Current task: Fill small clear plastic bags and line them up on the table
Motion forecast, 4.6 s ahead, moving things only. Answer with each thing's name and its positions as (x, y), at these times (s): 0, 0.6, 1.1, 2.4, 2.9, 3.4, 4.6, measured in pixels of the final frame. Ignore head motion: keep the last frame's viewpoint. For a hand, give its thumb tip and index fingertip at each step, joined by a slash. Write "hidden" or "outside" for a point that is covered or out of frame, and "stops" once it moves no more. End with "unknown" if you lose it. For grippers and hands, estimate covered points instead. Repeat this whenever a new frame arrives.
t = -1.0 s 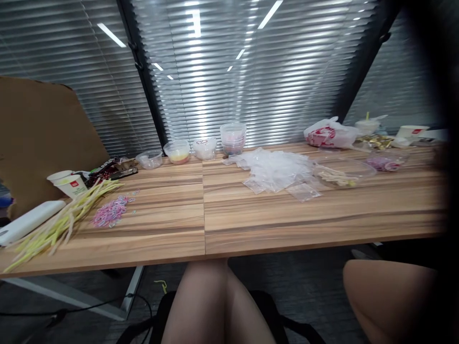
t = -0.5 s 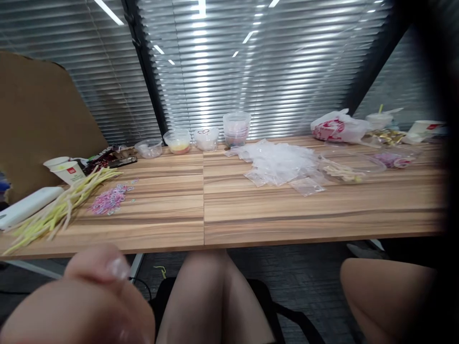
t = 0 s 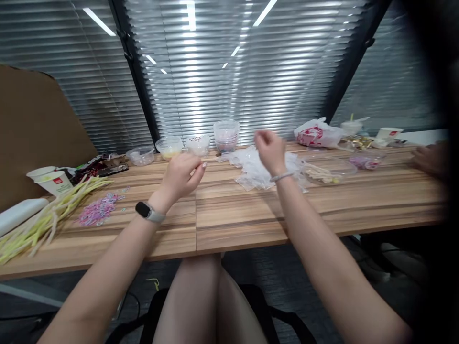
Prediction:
small clear plastic bag: hidden hidden (204, 181) (197, 177) (196, 178) (196, 177) (193, 174)
small cream-colored craft piece: hidden hidden hidden hidden hidden (210, 156) (196, 172)
left hand: (203, 169)/(198, 176) (198, 182)/(196, 186) (211, 185)/(203, 166) (203, 182)/(197, 163) (203, 182)/(194, 165) (204, 182)/(195, 166) (198, 179)/(194, 163)

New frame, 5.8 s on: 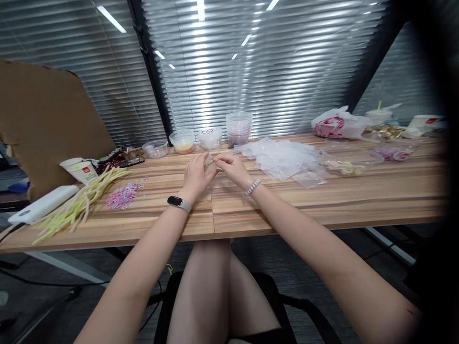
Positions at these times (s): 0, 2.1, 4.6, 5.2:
small clear plastic bag: (210, 161) (166, 166) stops
small cream-colored craft piece: (210, 161) (166, 166) stops
left hand: (217, 170)/(210, 153) (182, 170)/(171, 166) (216, 169)/(213, 157) (215, 170)/(212, 155)
right hand: (215, 161)/(212, 162) (253, 164)/(263, 150) unknown

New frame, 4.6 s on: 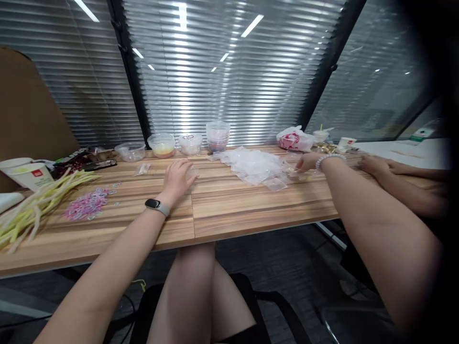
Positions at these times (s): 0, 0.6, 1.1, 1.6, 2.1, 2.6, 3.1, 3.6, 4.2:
small cream-colored craft piece: hidden hidden (228, 129) (196, 173) (199, 170) stops
left hand: (196, 175)/(194, 163) (196, 176)/(193, 161) (197, 177)/(191, 162) (195, 176)/(189, 162) (198, 179)/(198, 168) (195, 181)/(194, 161) (196, 182)/(196, 159) (199, 178)/(191, 154) (201, 179)/(193, 154)

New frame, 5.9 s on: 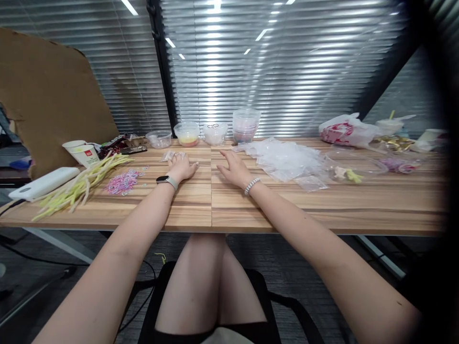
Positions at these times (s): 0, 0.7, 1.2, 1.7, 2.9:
small clear plastic bag: hidden hidden (245, 149) (220, 157) (222, 157)
left hand: (199, 163)/(188, 156) (198, 165)/(186, 159) (212, 161)/(202, 153) (223, 164)/(214, 148) (225, 168)/(223, 145)
right hand: (220, 166)/(220, 152) (257, 167)/(265, 155) (250, 142)/(246, 142) (223, 156)/(219, 154) (223, 161)/(221, 159)

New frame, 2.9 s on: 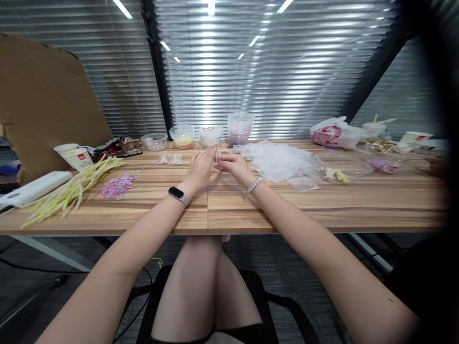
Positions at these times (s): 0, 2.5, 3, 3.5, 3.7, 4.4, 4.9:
small cream-colored craft piece: (330, 173) hidden hidden (294, 113) (248, 121) (224, 147) (217, 166)
left hand: (220, 170)/(218, 148) (222, 170)/(218, 158) (222, 169)/(218, 159) (222, 169)/(218, 155) (221, 169)/(216, 154) stops

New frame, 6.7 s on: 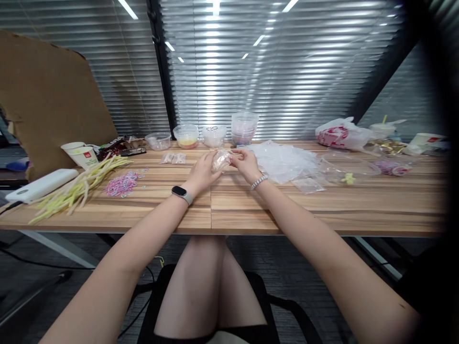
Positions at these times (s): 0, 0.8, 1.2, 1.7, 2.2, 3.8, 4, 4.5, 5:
small clear plastic bag: (222, 160) (193, 162) (193, 160) stops
small clear plastic bag: hidden hidden hidden hidden hidden (242, 146) (225, 157) (214, 157) (217, 158)
small cream-colored craft piece: (222, 160) (193, 162) (193, 160) stops
left hand: (222, 171)/(219, 151) (206, 169)/(195, 167) (210, 170)/(199, 169) (206, 171)/(198, 166) (206, 171)/(198, 163) (223, 166)/(221, 163) (224, 162)/(225, 161) (224, 160)/(219, 156) (219, 155)/(220, 153)
right hand: (229, 158)/(231, 151) (231, 157)/(234, 150) (225, 168)/(224, 159) (221, 177)/(220, 168) (223, 173)/(221, 164) (250, 143)/(245, 154) (230, 154)/(228, 162) (216, 171)/(215, 153) (215, 173)/(220, 149)

